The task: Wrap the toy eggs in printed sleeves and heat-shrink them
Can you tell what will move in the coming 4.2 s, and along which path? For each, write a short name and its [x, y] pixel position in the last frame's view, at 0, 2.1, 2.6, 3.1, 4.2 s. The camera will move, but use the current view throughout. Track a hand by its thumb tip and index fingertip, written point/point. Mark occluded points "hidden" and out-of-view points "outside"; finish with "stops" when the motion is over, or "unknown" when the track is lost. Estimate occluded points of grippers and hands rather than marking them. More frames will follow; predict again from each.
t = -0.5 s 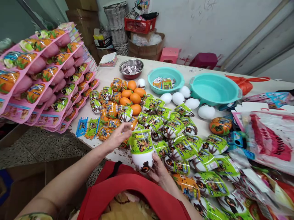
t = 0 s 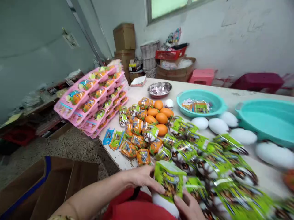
white toy egg: [166, 200] hidden hidden [269, 176] [269, 176]
green printed sleeve: [169, 180] hidden hidden [268, 169] [268, 169]
white toy egg: [276, 155] [276, 155] [276, 155] [276, 155] [292, 160]
green printed sleeve: [117, 139] [118, 138] [139, 142] [172, 156] [165, 138]
left hand: [165, 196]/[170, 179] [115, 134]/[114, 134] [133, 138]/[132, 141] unknown

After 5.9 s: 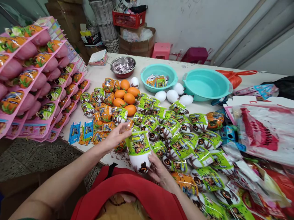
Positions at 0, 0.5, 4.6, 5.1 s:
green printed sleeve: [137, 143] [140, 157] hidden hidden
green printed sleeve: hidden hidden [90, 132] [84, 133]
left hand: [135, 136]/[136, 130] [136, 170]/[141, 150] [85, 133]/[84, 133] [81, 129]/[80, 129]
right hand: [147, 156]/[141, 145] [143, 169]/[140, 154] unknown

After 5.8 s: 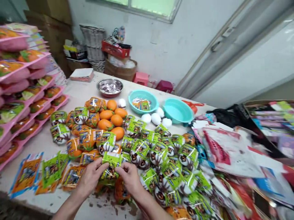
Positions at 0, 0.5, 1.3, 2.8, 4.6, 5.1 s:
white toy egg: [146, 118] [146, 118] [143, 116] [122, 175] [154, 119] [150, 119]
green printed sleeve: [111, 165] [131, 154] [108, 147] [118, 158] [154, 116] [150, 116]
left hand: [109, 164]/[107, 169] [133, 148]/[131, 154] [108, 136]/[106, 137] [112, 168]/[116, 163] [42, 170]/[41, 172] [47, 169]/[44, 170]
right hand: [115, 167]/[120, 174] [144, 152]/[146, 156] [146, 119]/[143, 111] [126, 175]/[121, 161] [145, 117]/[149, 116] unknown

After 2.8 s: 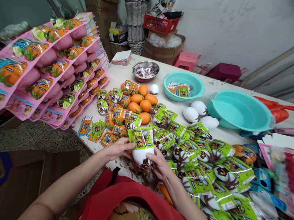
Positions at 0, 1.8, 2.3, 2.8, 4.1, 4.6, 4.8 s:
white toy egg: [143, 153] [191, 113] [186, 111] [179, 110] stops
green printed sleeve: [141, 138] [192, 110] [187, 109] [179, 107] stops
white toy egg: [191, 114] [191, 114] [191, 114] [191, 114] hidden [148, 136] [148, 139]
green printed sleeve: [96, 130] [96, 130] [97, 129] [103, 130] [135, 120] [135, 121] [133, 123]
left hand: [135, 142]/[140, 141] [92, 127]/[92, 128] [95, 128]/[93, 128] [102, 127]/[101, 130] [134, 116]/[132, 115] [135, 123]/[134, 122] [132, 126]/[134, 124]
right hand: [146, 153]/[144, 141] [180, 108]/[186, 107] unknown

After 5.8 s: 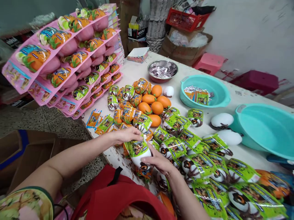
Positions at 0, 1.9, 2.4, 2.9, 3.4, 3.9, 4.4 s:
white toy egg: [142, 155] hidden [201, 130] stops
green printed sleeve: [137, 147] hidden [203, 128] stops
green printed sleeve: [105, 125] [105, 125] [106, 124] [110, 122] [145, 137] [170, 137] [159, 127]
left hand: [145, 139]/[142, 140] [102, 113]/[100, 114] [104, 120]/[103, 119] [107, 118]/[107, 123] [143, 129]/[138, 135] [169, 127]/[166, 130] [155, 123]/[153, 119]

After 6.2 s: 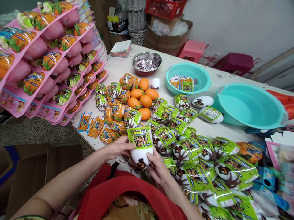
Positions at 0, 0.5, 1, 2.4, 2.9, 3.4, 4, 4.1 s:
white toy egg: [142, 153] [137, 166] [140, 165] hidden hidden hidden hidden hidden
green printed sleeve: [140, 138] [138, 159] [141, 160] hidden hidden hidden hidden hidden
orange printed sleeve: [96, 126] [96, 126] [96, 126] [96, 126] [96, 127] [100, 126] [83, 118] [81, 118]
left hand: [135, 142]/[139, 139] [132, 175]/[139, 159] [136, 174]/[141, 158] [92, 121]/[90, 121] [92, 123]/[91, 123] [95, 124]/[96, 127] [85, 115]/[84, 115] [97, 118]/[98, 118]
right hand: [147, 154]/[145, 141] [139, 173]/[138, 161] [142, 171]/[141, 156] unknown

